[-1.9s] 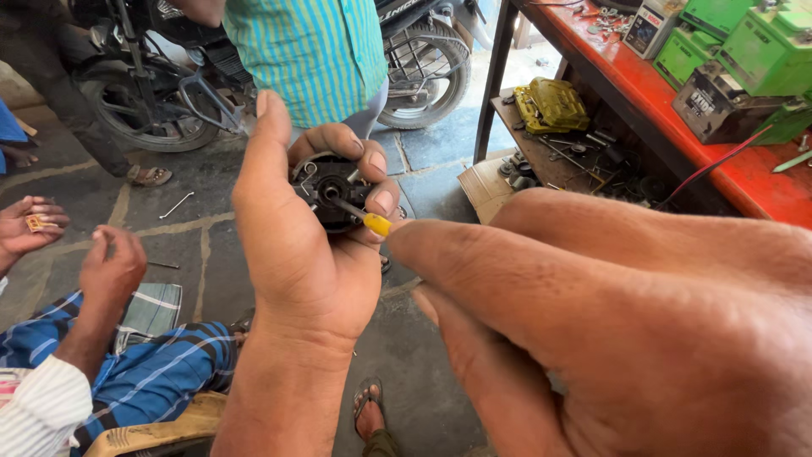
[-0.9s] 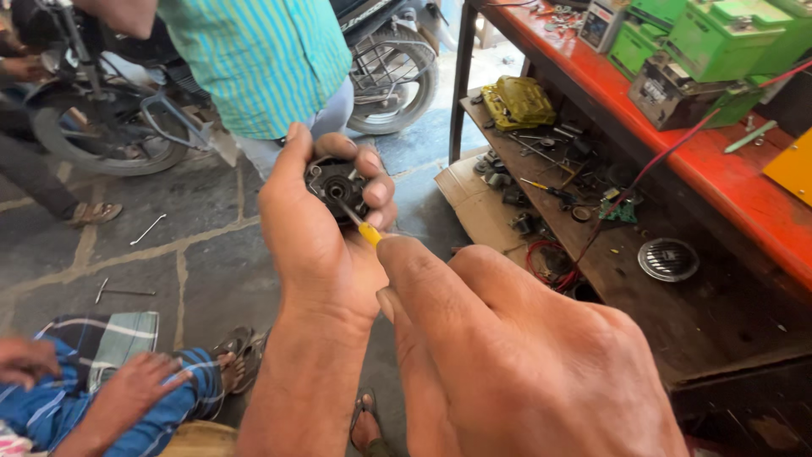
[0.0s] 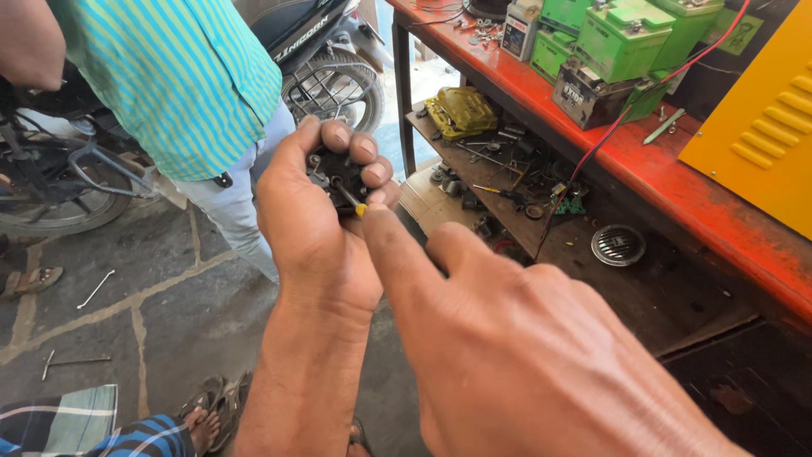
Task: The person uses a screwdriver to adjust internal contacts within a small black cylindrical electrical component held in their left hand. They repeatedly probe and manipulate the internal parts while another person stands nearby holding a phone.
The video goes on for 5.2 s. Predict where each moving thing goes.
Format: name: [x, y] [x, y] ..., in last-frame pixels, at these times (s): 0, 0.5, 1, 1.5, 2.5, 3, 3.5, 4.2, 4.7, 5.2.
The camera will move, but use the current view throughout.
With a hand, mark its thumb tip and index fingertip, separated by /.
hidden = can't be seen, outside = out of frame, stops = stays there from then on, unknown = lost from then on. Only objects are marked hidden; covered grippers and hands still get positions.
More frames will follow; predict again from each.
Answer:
black round electrical component: [336, 180] [332, 176] [296, 172] [313, 182] [330, 201] [322, 206] [319, 217] [339, 232] [278, 195] [271, 180]
green and yellow screwdriver: [362, 211] [364, 234] [351, 247] [423, 195] [407, 197] [408, 192] [422, 191] [422, 191] [419, 161] [355, 237]
small metal bushing: [335, 180] [330, 175] [294, 173] [312, 179] [327, 199] [318, 205] [315, 217] [333, 234] [275, 196] [269, 179]
left hand: [308, 123]/[332, 147] [310, 117]/[327, 137] [248, 101]/[296, 116] [211, 75]/[326, 135] [235, 57]/[360, 174] [241, 58]/[349, 176] [225, 75]/[352, 194] [295, 113]/[363, 198] [211, 120]/[277, 154] [208, 108]/[262, 137]
right hand: [445, 342]/[395, 202] [410, 332]/[381, 228] [418, 362]/[387, 251] [488, 247]/[445, 166] [505, 238]/[436, 183] [470, 225]/[433, 188] [474, 208]/[447, 173] [449, 190]/[482, 175] [447, 207]/[439, 140] [400, 298]/[361, 225]

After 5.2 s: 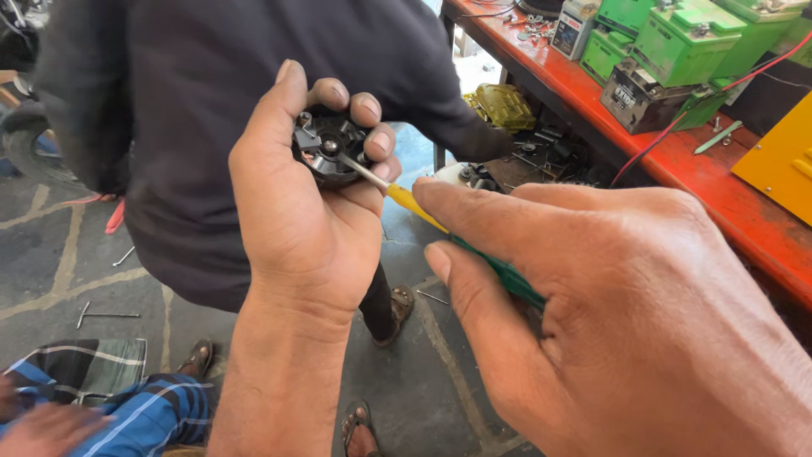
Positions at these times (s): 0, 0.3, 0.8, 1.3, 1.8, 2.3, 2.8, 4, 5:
black round electrical component: [331, 147] [341, 148] [367, 153] [376, 166] [364, 181] [360, 191] [365, 189] [394, 182] [401, 200]
green and yellow screwdriver: [416, 207] [415, 200] [422, 190] [433, 195] [411, 232] [418, 255] [413, 258] [526, 208] [460, 151]
small metal bushing: [330, 146] [340, 147] [362, 155] [372, 167] [360, 181] [355, 189] [363, 189] [394, 181] [402, 197]
left hand: [281, 69]/[328, 103] [296, 71]/[339, 103] [335, 67]/[365, 106] [346, 83]/[372, 129] [329, 124]/[358, 152] [344, 116]/[367, 151] [345, 103]/[362, 152] [340, 108]/[393, 139] [329, 116]/[405, 145]
right hand: [455, 270]/[422, 196] [458, 264]/[425, 195] [498, 253]/[461, 203] [472, 224]/[452, 193] [424, 261]/[415, 220] [426, 291]/[435, 241] [427, 286]/[409, 320] [498, 236]/[492, 248] [423, 188]/[439, 146]

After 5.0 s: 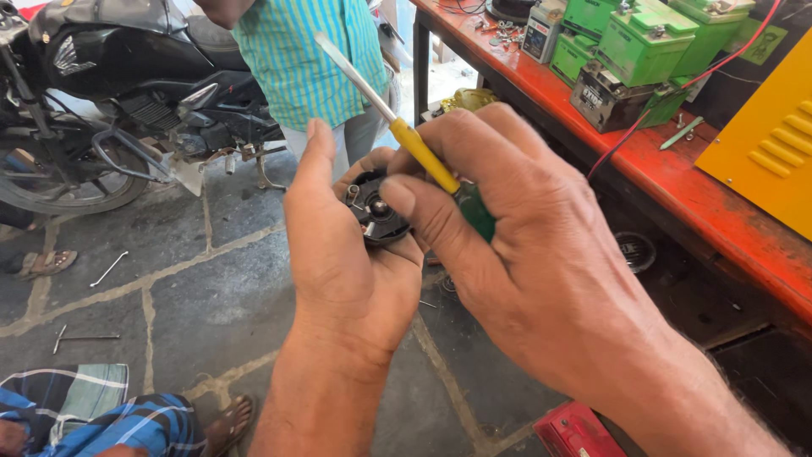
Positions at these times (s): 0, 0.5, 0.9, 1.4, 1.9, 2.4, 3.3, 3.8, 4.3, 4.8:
black round electrical component: [378, 208] [383, 213] [387, 214] [381, 215] [392, 219] [388, 209] [369, 207] [362, 210] [366, 224] [370, 217]
green and yellow screwdriver: [429, 160] [410, 183] [410, 174] [406, 172] [388, 206] [416, 172] [534, 90] [401, 163] [370, 209] [484, 128]
small metal bushing: [379, 206] hidden hidden hidden hidden hidden [438, 97] [371, 190] [371, 205] [370, 217]
left hand: [302, 128]/[380, 154] [324, 120]/[395, 155] [328, 123]/[410, 155] [323, 113]/[423, 153] [336, 115]/[425, 162] [309, 122]/[383, 139] [276, 128]/[378, 157] [270, 121]/[370, 147] [287, 138]/[380, 173] [280, 146]/[377, 170]
right hand: [393, 198]/[408, 156] [405, 240]/[393, 184] [409, 234]/[396, 188] [399, 241]/[398, 200] [421, 246]/[402, 176] [415, 205]/[418, 162] [497, 101]/[485, 157] [394, 201]/[396, 177] [393, 241]/[379, 207] [428, 146]/[453, 163]

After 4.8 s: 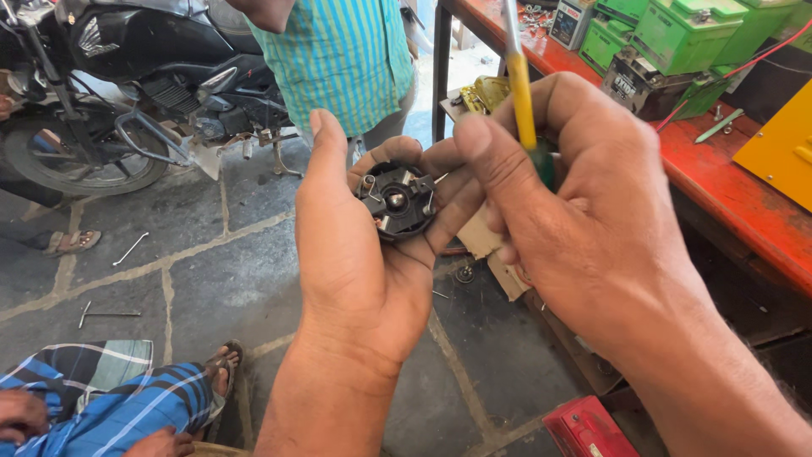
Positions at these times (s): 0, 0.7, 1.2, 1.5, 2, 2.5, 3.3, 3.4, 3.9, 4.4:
black round electrical component: [396, 201] [407, 199] [419, 197] [414, 200] [390, 194] [408, 210] [392, 183] [386, 180] [393, 198] [403, 196]
green and yellow screwdriver: [523, 108] [509, 205] [506, 184] [498, 182] [522, 185] [585, 150] [494, 205] [489, 206] [537, 154] [522, 192]
small metal bushing: [396, 201] hidden hidden hidden [389, 193] [408, 209] [399, 201] [398, 200] [393, 196] [412, 188]
left hand: [306, 123]/[405, 152] [307, 106]/[434, 160] [346, 99]/[446, 164] [346, 107]/[437, 166] [313, 117]/[392, 137] [342, 137]/[411, 166] [333, 82]/[412, 87] [330, 81]/[411, 97] [336, 131]/[401, 144] [336, 107]/[415, 118]
right hand: [462, 126]/[486, 146] [415, 204]/[402, 166] [420, 207]/[426, 164] [411, 207]/[419, 169] [452, 176]/[447, 165] [520, 73]/[514, 81] [426, 193]/[408, 163] [429, 194]/[408, 158] [458, 149]/[449, 120] [434, 204]/[411, 163]

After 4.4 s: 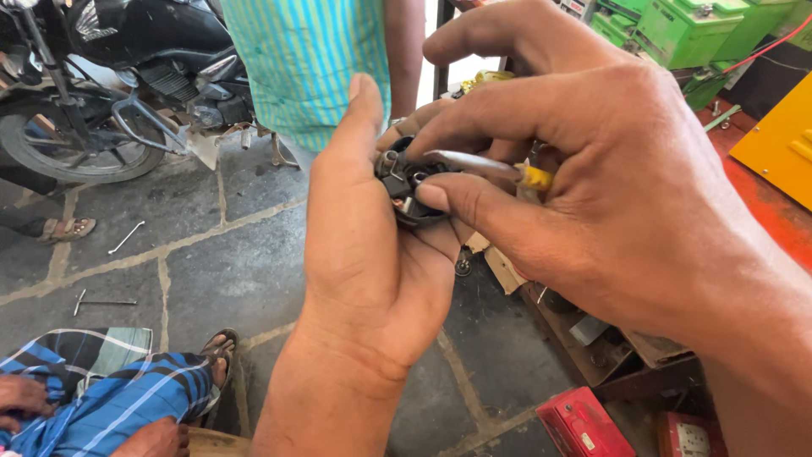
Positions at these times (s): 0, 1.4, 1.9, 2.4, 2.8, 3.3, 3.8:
black round electrical component: [411, 184] [410, 203] [435, 204] [448, 203] [450, 205] [457, 204] [439, 197]
green and yellow screwdriver: [535, 180] [596, 166] [611, 98] [568, 100] [540, 132] [562, 131] [649, 86]
small metal bushing: [420, 176] [410, 201] [435, 202] hidden hidden hidden [436, 196]
left hand: [346, 92]/[425, 105] [340, 144]/[409, 166] [370, 142]/[438, 150] [385, 125]/[464, 152] [402, 122]/[460, 166] [421, 121]/[464, 162] [391, 120]/[440, 150]
right hand: [446, 192]/[424, 148] [515, 132]/[487, 132] outside/[625, 101] outside/[537, 65] outside/[520, 80] [621, 13]/[522, 120] outside/[642, 46]

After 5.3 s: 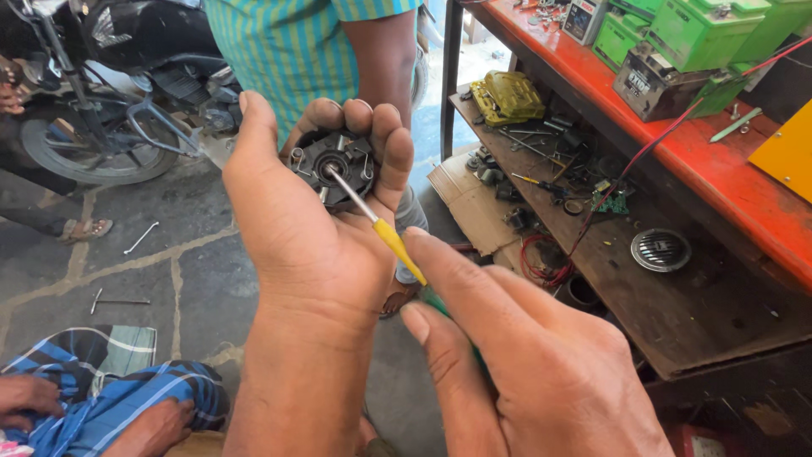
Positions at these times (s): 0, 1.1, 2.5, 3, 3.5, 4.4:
black round electrical component: [332, 169] [337, 176] [364, 184] [378, 197] [348, 195] [336, 201]
green and yellow screwdriver: [401, 251] [382, 257] [468, 160] [452, 152] [404, 185] [389, 211]
small metal bushing: [331, 169] [334, 175] [363, 183] [371, 197] [346, 194] [334, 201]
left hand: [240, 95]/[324, 117] [239, 107]/[329, 131] [258, 64]/[379, 154] [316, 65]/[400, 171] [278, 102]/[352, 161] [266, 124]/[337, 160]
right hand: [420, 321]/[418, 238] [402, 335]/[398, 238] [502, 184]/[480, 135] [470, 154]/[458, 132] [431, 214]/[403, 188] [428, 247]/[429, 242]

